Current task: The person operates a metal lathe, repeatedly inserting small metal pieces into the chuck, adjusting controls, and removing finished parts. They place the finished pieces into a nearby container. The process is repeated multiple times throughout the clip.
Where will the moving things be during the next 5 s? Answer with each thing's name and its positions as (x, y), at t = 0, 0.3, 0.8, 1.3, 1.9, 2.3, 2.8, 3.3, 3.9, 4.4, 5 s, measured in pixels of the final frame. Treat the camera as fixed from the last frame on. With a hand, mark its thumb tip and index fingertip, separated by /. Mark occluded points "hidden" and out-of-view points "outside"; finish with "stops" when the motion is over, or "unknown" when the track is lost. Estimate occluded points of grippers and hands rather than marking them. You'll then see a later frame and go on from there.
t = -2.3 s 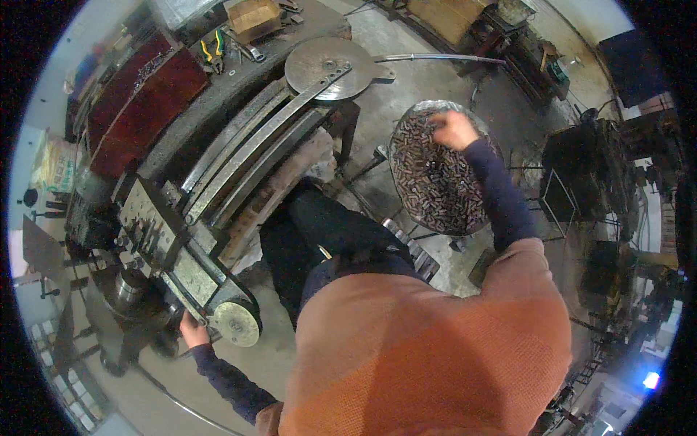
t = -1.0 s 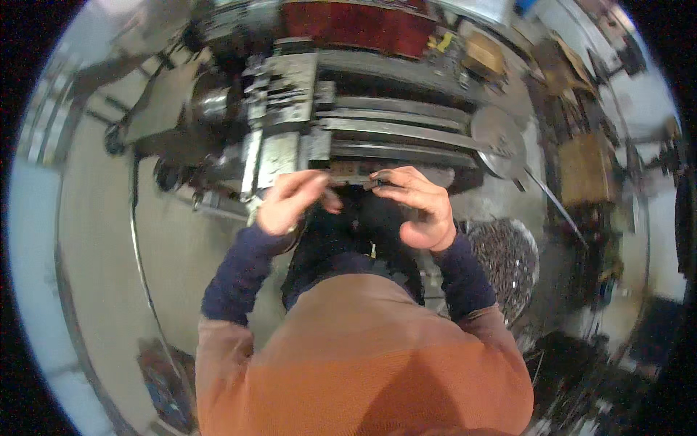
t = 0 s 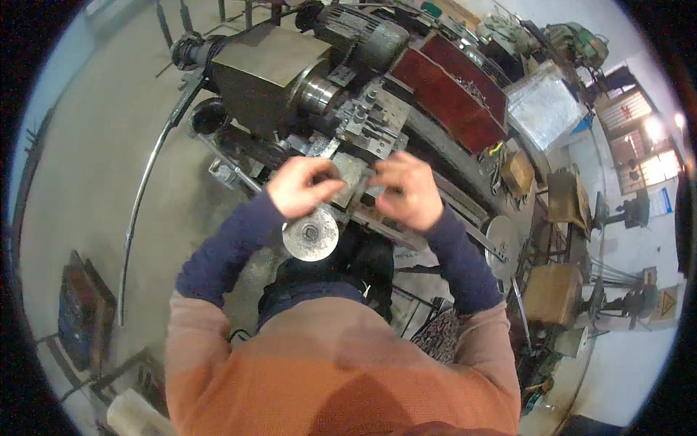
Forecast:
long steel chuck clamping lever: (148, 169) (148, 169) (141, 185) (109, 157) (122, 151) stops
steel cross-feed lever with small bright disc: (237, 170) (237, 170) (237, 170) (237, 170) (237, 170) (237, 170) (239, 182) (245, 182) (234, 174) (212, 224) (217, 225)
steel carriage lever with large grey disc: (521, 307) (521, 307) (521, 307) (521, 307) (521, 307) (521, 307) (508, 309) (496, 321) (513, 317) (504, 326) (492, 326)
small dark metal cylinder: (368, 174) (340, 110) (333, 110) (342, 114) (335, 109) stops
left hand: (339, 186)/(333, 184) (169, 161)/(172, 147) (143, 207)/(133, 201) (100, 171)/(97, 169) (221, 172)/(217, 166) (199, 171)/(196, 161) (215, 138)/(209, 144) (220, 140)/(216, 140) (207, 137)/(205, 143) (160, 209)/(153, 208) (161, 211)/(155, 209)
right hand: (380, 199)/(376, 185) (349, 124)/(347, 115) (346, 123)/(338, 111) (348, 128)/(342, 114) (461, 202)/(463, 178) (507, 285)/(515, 276) (500, 313)/(506, 313) (486, 324)/(494, 328) (507, 308)/(513, 311) (501, 320)/(506, 326) (485, 327)/(491, 332)

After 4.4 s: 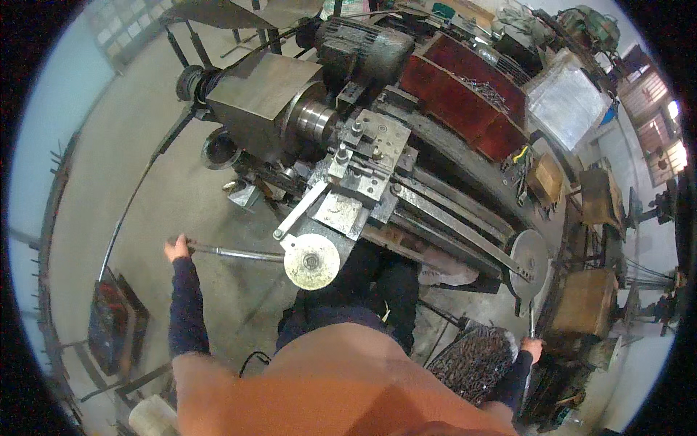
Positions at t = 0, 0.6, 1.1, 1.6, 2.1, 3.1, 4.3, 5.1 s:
long steel chuck clamping lever: (137, 187) (137, 187) (137, 187) (137, 187) (137, 187) (165, 204) (142, 224) (156, 208)
steel carriage lever with large grey disc: (531, 343) (517, 344) (537, 334) (556, 325) stops
small dark metal cylinder: (331, 133) (331, 133) (331, 133) (331, 133) (331, 133) (331, 123) (314, 175) (334, 126)
left hand: (181, 236)/(175, 235) (182, 238)/(176, 237) (178, 243)/(175, 243) (224, 194)/(218, 188) (237, 200)/(231, 190) (165, 230)/(156, 242) (301, 176)/(312, 182) (162, 234)/(152, 234)
right hand: (529, 337)/(534, 343) (511, 346)/(517, 351) (531, 326)/(537, 326) (525, 317)/(540, 310) (518, 318)/(525, 312) (330, 128)/(335, 122) (323, 219)/(307, 191) (337, 135)/(337, 129)

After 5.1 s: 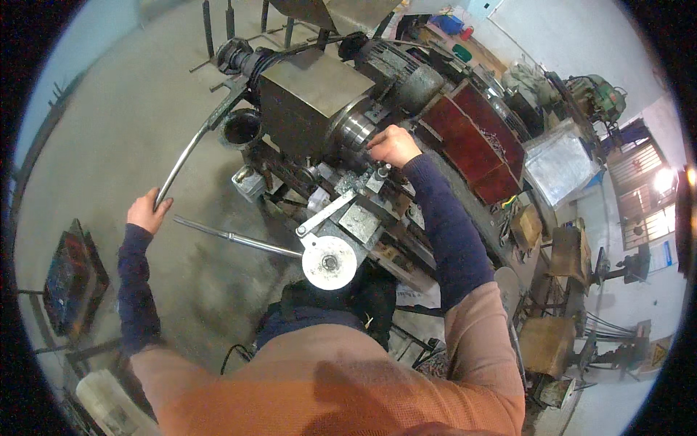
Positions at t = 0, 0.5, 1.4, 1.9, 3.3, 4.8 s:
long steel chuck clamping lever: (176, 169) (143, 141) (154, 142) stops
steel cross-feed lever with small bright disc: (235, 238) (235, 238) (235, 238) (237, 238) (250, 211) (266, 198)
steel carriage lever with large grey disc: (520, 357) (520, 357) (520, 357) (514, 346) (504, 357) (515, 361)
left hand: (168, 198)/(156, 195) (126, 156)/(127, 150) (229, 172)/(231, 168) (179, 208)/(180, 210) (215, 171)/(216, 174) (225, 164)/(217, 158)
right hand: (375, 153)/(374, 147) (376, 152)/(379, 148) (505, 274)/(505, 263) (509, 344)/(515, 341) (499, 355)/(503, 359) (485, 354)/(501, 350)

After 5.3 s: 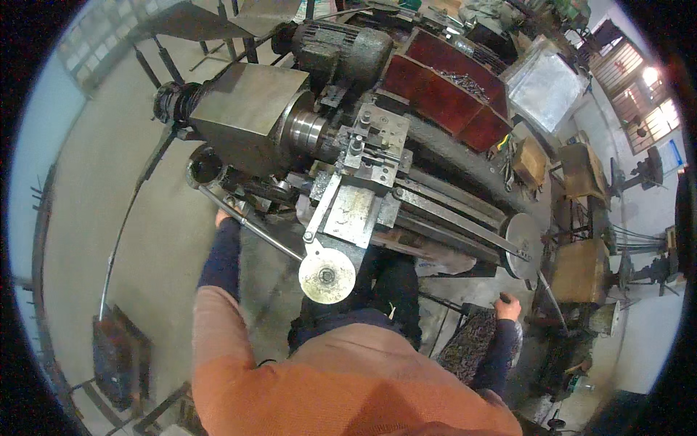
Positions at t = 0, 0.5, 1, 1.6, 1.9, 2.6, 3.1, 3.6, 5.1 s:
long steel chuck clamping lever: (129, 209) (129, 209) (147, 220) (163, 226) (180, 215) (180, 215) (180, 215) (180, 215) hidden
small dark metal cylinder: (327, 140) (327, 140) (326, 135) (421, 200) (442, 198) hidden hidden hidden hidden
small dark metal cylinder: hidden hidden hidden hidden hidden hidden hidden (495, 327) (404, 234)
left hand: (243, 208)/(236, 208) (215, 207)/(210, 201) (149, 236)/(140, 245) (174, 240)/(158, 235) (249, 206)/(245, 197) (270, 196)/(266, 191) (251, 185)/(247, 180) (248, 183)/(242, 176) (384, 218)/(382, 211)
right hand: (502, 305)/(508, 298) (480, 196)/(482, 174) (332, 147)/(337, 135) (430, 240)/(421, 207) (448, 241)/(441, 208) (470, 190)/(477, 168) (514, 349)/(519, 344) (488, 329)/(496, 326) (395, 293)/(410, 271)

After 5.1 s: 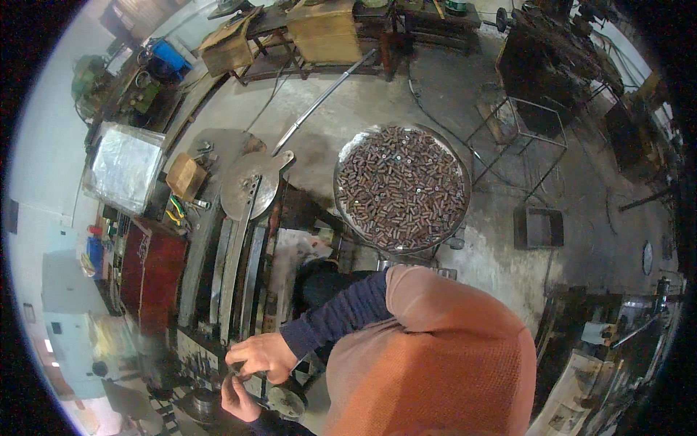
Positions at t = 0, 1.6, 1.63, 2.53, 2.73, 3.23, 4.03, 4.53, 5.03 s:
small dark metal cylinder: (234, 371) (261, 374) (261, 374) (263, 369) (265, 370) (271, 332) (207, 354) (192, 333) (194, 336)
left hand: (231, 380)/(231, 373) (257, 380)/(263, 382) (257, 380)/(263, 382) (258, 375)/(261, 375) (256, 377)/(259, 376) outside outside outside outside
right hand: (275, 379)/(254, 372) (282, 378)/(274, 373) (282, 378)/(274, 374) (281, 376)/(274, 370) (280, 377)/(273, 370) (257, 361)/(245, 369) (210, 378)/(208, 378) (202, 370)/(198, 375) (202, 375)/(198, 378)

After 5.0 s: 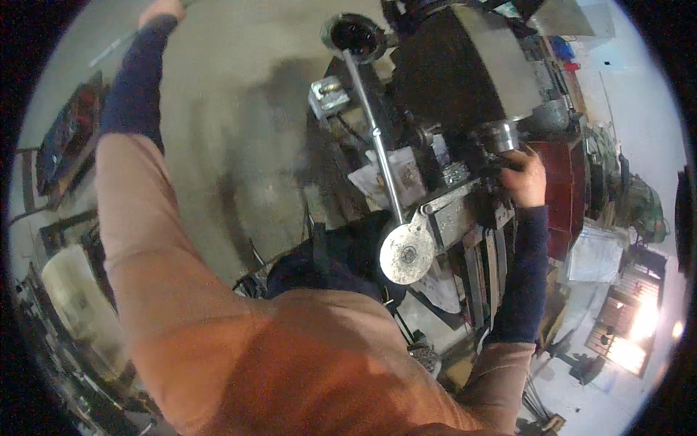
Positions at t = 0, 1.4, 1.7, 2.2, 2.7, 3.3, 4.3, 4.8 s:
long steel chuck clamping lever: (174, 9) (231, 4) stops
steel cross-feed lever with small bright disc: (377, 135) (377, 135) (371, 143) (377, 149) (376, 146) (331, 110) (310, 164) (304, 160)
steel carriage lever with large grey disc: hidden (471, 370) (465, 374) (441, 383) (440, 378) (463, 372) (444, 380) (449, 379)
lathe tool slide with bolted tool holders: (505, 183) (505, 183) (503, 187) (513, 193) (513, 191) (497, 167) (515, 204) (510, 200)
small dark metal cylinder: (503, 157) (464, 125) (464, 125) hidden hidden hidden hidden hidden
left hand: (170, 16)/(170, 11) (307, 59)/(303, 57) (349, 63)/(339, 64) (343, 71)/(340, 68) (342, 67)/(340, 63) (299, 36)/(290, 27) (239, 93)/(230, 87) (236, 87)/(227, 87)
right hand: (506, 170)/(507, 153) (464, 365)/(472, 365) (458, 370)/(460, 373) (428, 385)/(429, 390) (426, 380)/(427, 386) (460, 361)/(460, 365) (434, 379)/(434, 383) (450, 366)/(459, 367)

